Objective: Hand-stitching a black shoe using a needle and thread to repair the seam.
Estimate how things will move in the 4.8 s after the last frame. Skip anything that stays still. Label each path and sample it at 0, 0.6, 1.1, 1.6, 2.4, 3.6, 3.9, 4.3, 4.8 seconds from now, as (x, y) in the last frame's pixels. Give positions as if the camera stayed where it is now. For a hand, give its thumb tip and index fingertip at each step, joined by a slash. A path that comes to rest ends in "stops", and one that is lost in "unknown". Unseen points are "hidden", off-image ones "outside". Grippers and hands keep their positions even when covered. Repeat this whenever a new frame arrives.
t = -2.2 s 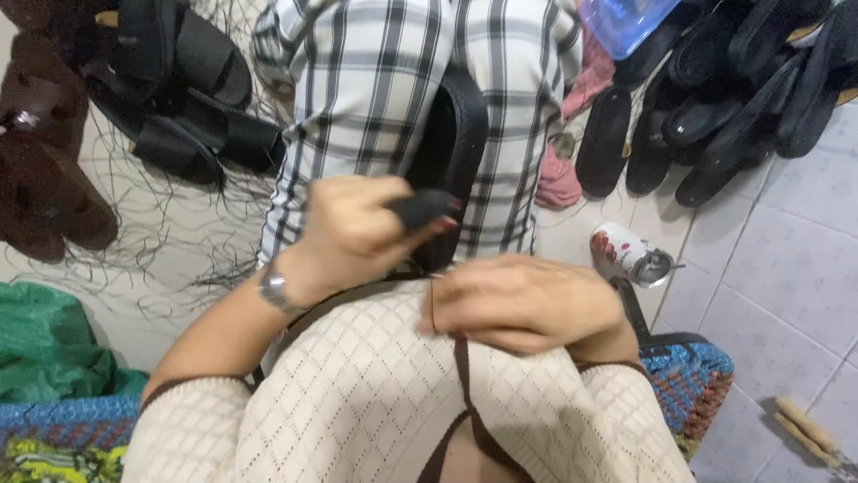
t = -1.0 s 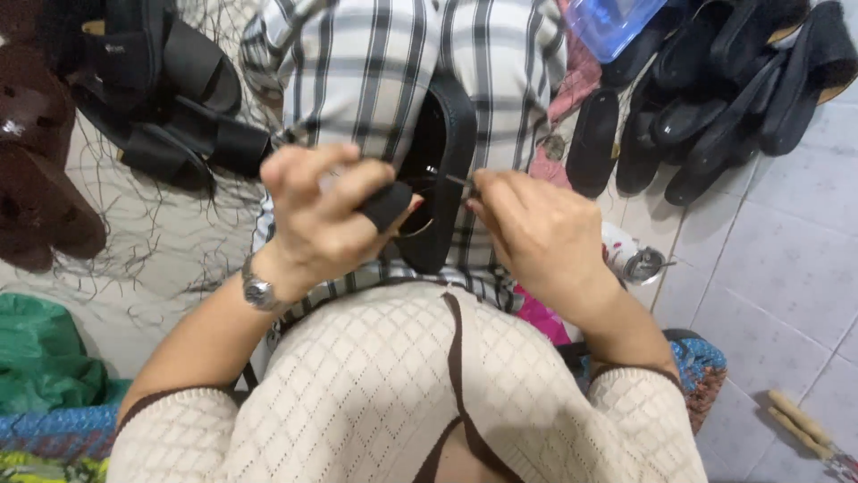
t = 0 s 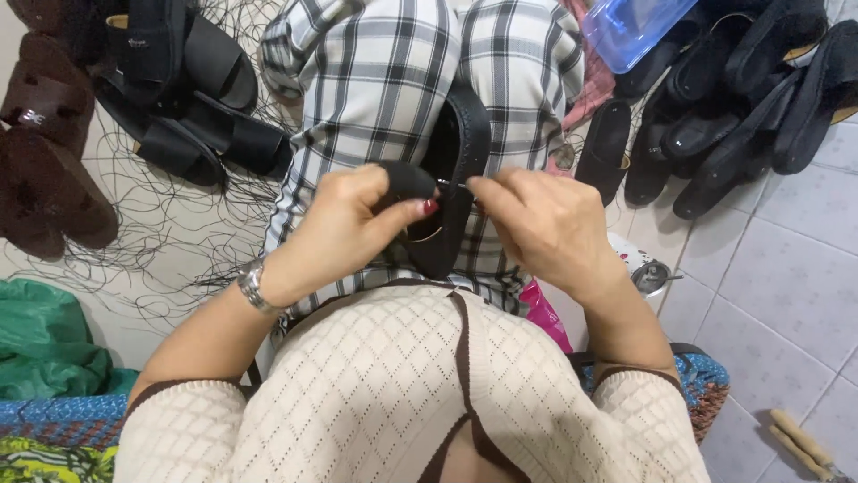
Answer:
wooden-handled stitching awl: (469, 188) (530, 223) (496, 239) (823, 211) (503, 269) (494, 178) (482, 182) (468, 181) (530, 207)
left hand: (425, 209)/(426, 195) (443, 195)/(446, 166) (427, 236)/(428, 222) (232, 87)/(162, 26) (452, 204)/(416, 202) (469, 218)/(431, 118) (437, 208)/(392, 188) (427, 206)/(430, 184) (449, 185)/(452, 159)
right hand: (492, 199)/(474, 185) (481, 239)/(485, 241) (453, 235)/(439, 216) (815, 170)/(829, 157) (464, 261)/(455, 257) (496, 192)/(467, 164) (482, 192)/(496, 189) (490, 190)/(471, 180) (480, 214)/(483, 212)

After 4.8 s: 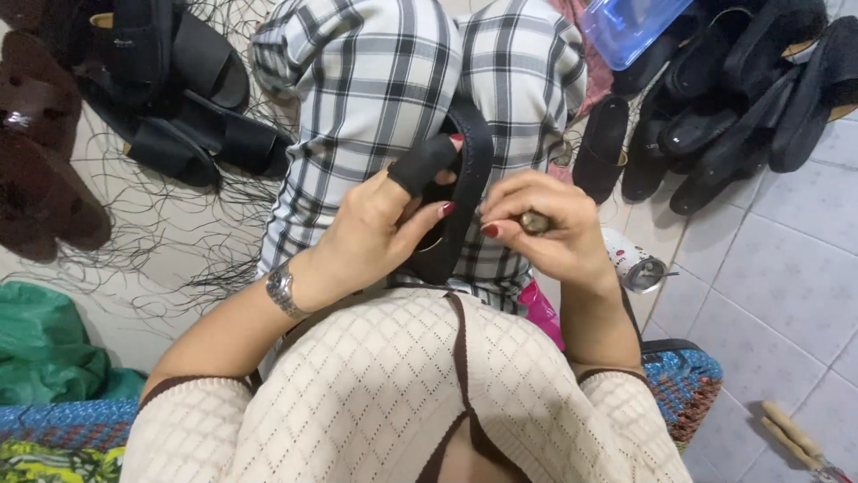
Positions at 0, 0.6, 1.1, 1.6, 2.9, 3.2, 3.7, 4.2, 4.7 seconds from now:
wooden-handled stitching awl: (531, 221) (526, 218) (495, 240) (781, 208) (519, 215) (521, 208) (524, 198) (500, 187) (482, 187)
left hand: (450, 200)/(452, 174) (440, 202)/(441, 166) (428, 254)/(430, 237) (247, 136)/(254, 162) (442, 162)/(394, 183) (358, 168)/(331, 166) (436, 234)/(431, 85) (455, 216)/(419, 145) (415, 257)/(441, 237)
right hand: (481, 228)/(483, 226) (473, 225)/(476, 230) (452, 228)/(442, 212) (759, 151)/(773, 137) (480, 195)/(474, 202) (504, 352)/(461, 353) (515, 207)/(482, 176) (503, 200)/(470, 170) (499, 192)/(492, 188)

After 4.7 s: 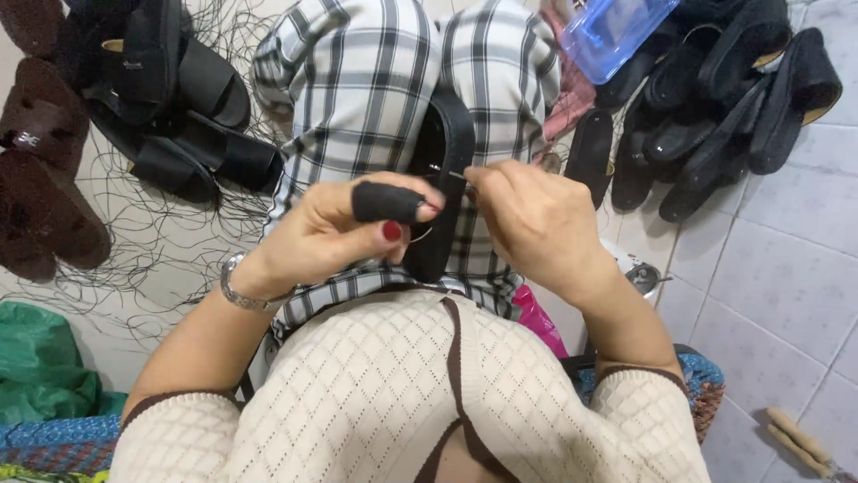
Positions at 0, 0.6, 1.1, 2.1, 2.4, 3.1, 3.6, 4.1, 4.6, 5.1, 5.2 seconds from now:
black slide sandal: (438, 177) (438, 171) (442, 186) (437, 180) (437, 180) (463, 170) (446, 189) (651, 173) (593, 127) stops
wooden-handled stitching awl: (465, 177) (561, 222) (552, 192) (508, 197) (513, 190) (588, 163) (573, 189) hidden hidden hidden (548, 150)
left hand: (401, 238)/(425, 217) (422, 192)/(421, 126) (434, 187)/(421, 172) (422, 268)/(399, 280) (405, 197)/(393, 215) (386, 243)/(363, 184) (403, 258)/(392, 194) (316, 215)/(311, 194) (312, 179)/(309, 167) (310, 202)/(305, 189) (317, 197)/(307, 199)
right hand: (481, 181)/(475, 178) (519, 241)/(513, 176) (515, 201)/(522, 209) (468, 188)/(476, 170) (468, 170)/(468, 183) (550, 153)/(568, 116) (546, 180)/(553, 146) (692, 209)/(721, 211) (498, 234)/(501, 228) (538, 172)/(545, 164) (543, 156)/(555, 143)

